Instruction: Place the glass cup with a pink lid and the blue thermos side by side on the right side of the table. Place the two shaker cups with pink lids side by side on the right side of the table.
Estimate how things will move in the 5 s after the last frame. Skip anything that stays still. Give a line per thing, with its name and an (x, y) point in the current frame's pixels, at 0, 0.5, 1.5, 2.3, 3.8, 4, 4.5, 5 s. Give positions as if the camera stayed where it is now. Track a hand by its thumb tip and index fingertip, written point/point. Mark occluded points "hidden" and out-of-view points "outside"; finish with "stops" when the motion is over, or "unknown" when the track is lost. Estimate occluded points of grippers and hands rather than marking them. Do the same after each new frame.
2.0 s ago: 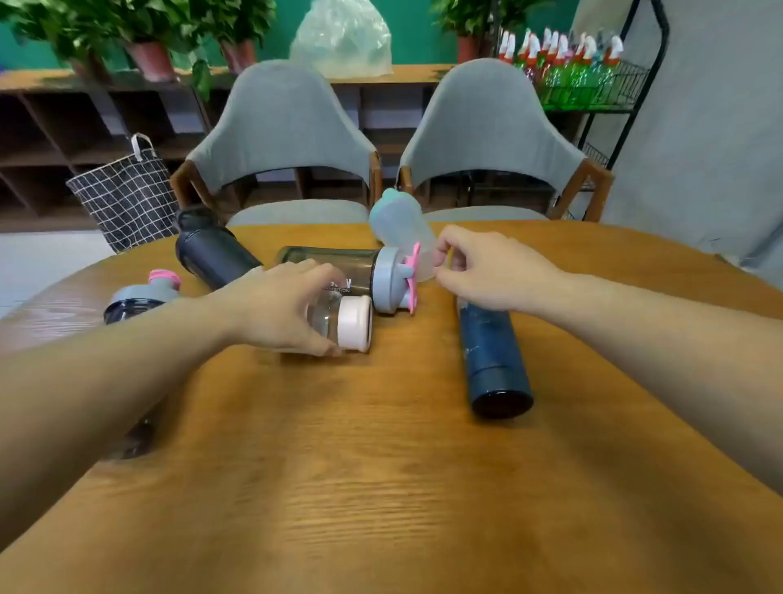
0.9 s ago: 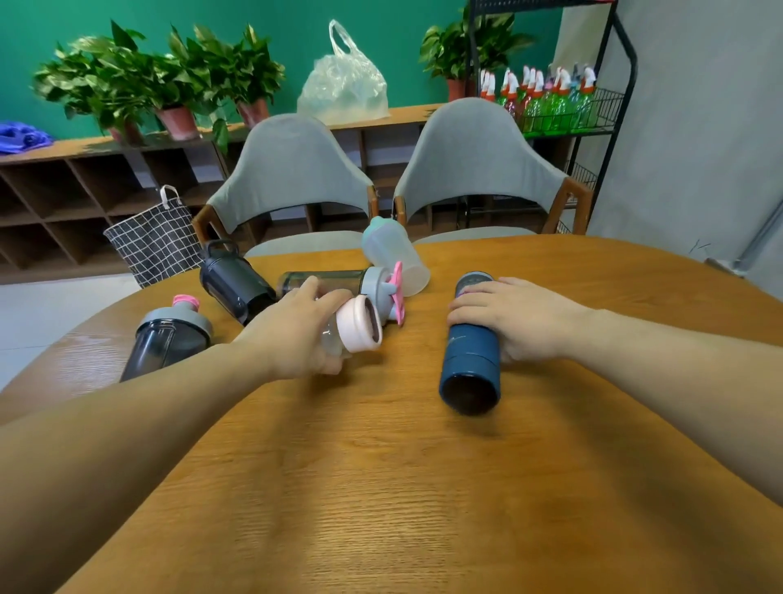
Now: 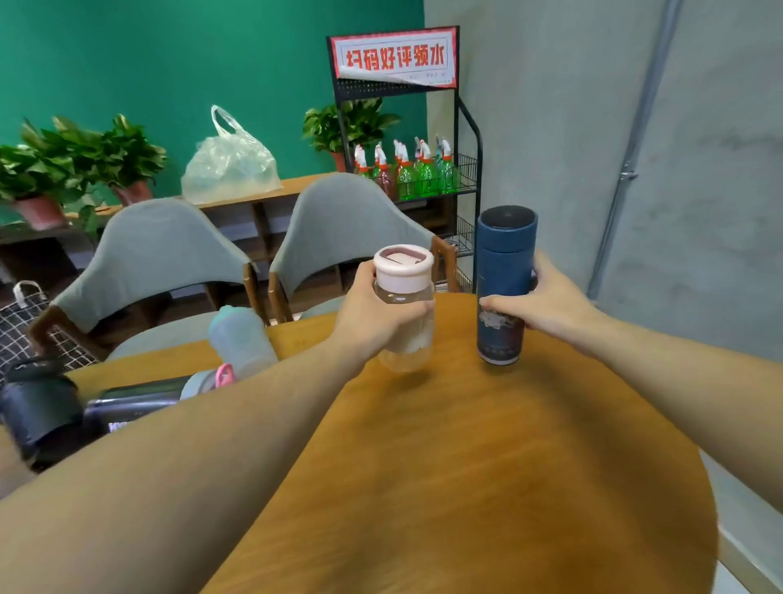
glass cup with pink lid: (405, 311) (468, 302) (480, 300) (473, 303) stops
blue thermos: (504, 287) (528, 276) (529, 272) (525, 257) stops
dark shaker cup with gray and pink lid: (157, 402) (157, 402) (157, 402) (157, 402) (162, 420) (158, 440) (162, 480) (228, 516)
left hand: (433, 303)/(393, 260) (496, 293)/(458, 260) (503, 304)/(447, 275) (261, 391)/(256, 379) outside outside outside outside
right hand: (479, 297)/(505, 256) (508, 282)/(526, 252) (524, 292)/(550, 258) (309, 377)/(311, 356) (130, 453)/(154, 398) (133, 476)/(144, 411) (161, 501)/(131, 461) (169, 520)/(196, 444)

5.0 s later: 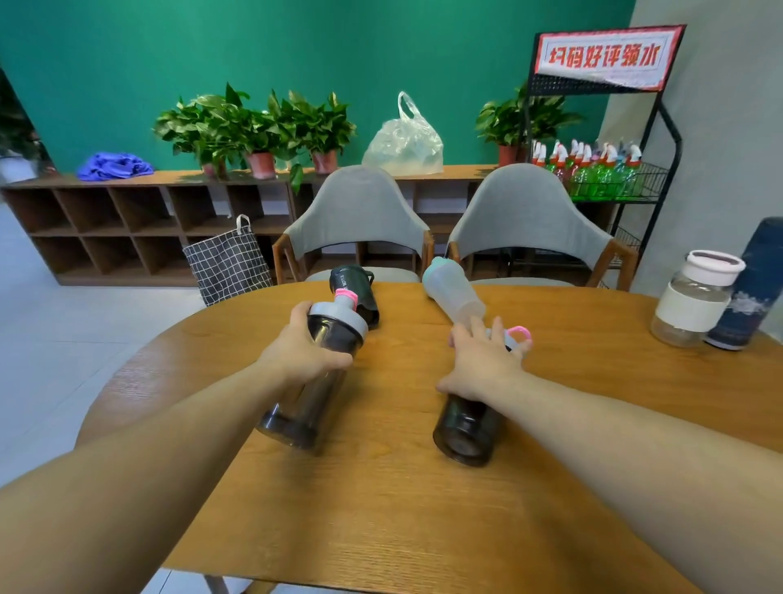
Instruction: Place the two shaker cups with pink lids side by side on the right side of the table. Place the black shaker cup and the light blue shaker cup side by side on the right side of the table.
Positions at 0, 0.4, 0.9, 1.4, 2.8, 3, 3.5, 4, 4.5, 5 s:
dark shaker cup with gray and pink lid: (316, 374) (377, 370) (518, 333) (701, 325) (764, 320) (770, 318) (754, 306) stops
dark shaker cup with gray and pink lid: (480, 399) (512, 404) (609, 370) (769, 337) outside outside outside stops
black shaker cup: (355, 289) (355, 289) (355, 289) (355, 289) (355, 289) (355, 289) (355, 289) (355, 289) (354, 306) (353, 309)
left hand: (352, 362)/(311, 300) (413, 362)/(368, 296) (550, 326)/(487, 265) (723, 326)/(646, 267) outside/(713, 282) outside/(706, 279) (668, 308)/(647, 293) (455, 284)/(444, 283) (381, 267)/(346, 260) (372, 279)/(330, 278)
right hand: (439, 388)/(451, 344) (480, 380)/(534, 316) (603, 360)/(660, 296) (757, 344)/outside outside outside (753, 320)/(764, 299) (517, 290)/(526, 281) (436, 277)/(459, 261) (431, 293)/(461, 264)

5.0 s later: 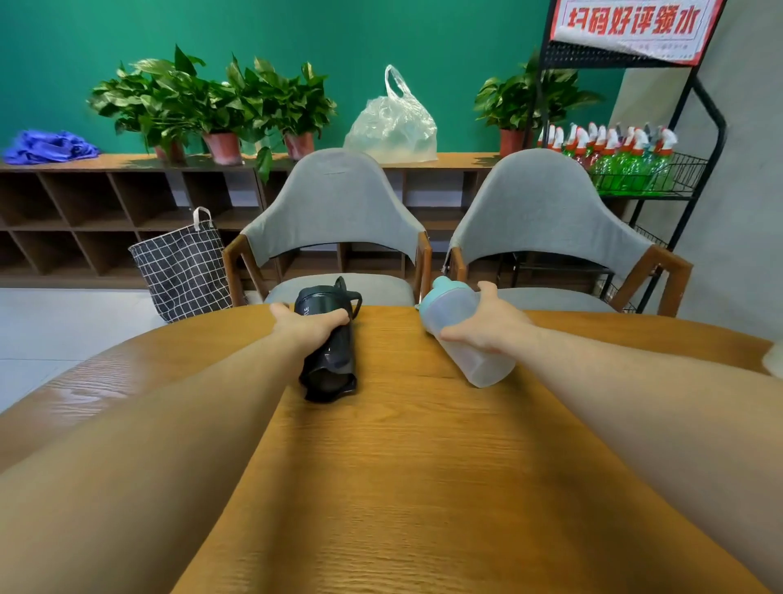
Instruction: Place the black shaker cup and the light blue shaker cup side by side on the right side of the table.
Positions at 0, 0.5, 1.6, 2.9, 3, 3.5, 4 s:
black shaker cup: (327, 343) (402, 319) outside outside outside outside outside
light blue shaker cup: (466, 332) (528, 321) outside outside outside outside outside
left hand: (350, 313)/(289, 307) (463, 317)/(387, 255) outside outside outside outside outside
right hand: (437, 332)/(479, 286) (516, 343)/(563, 277) outside outside outside outside outside

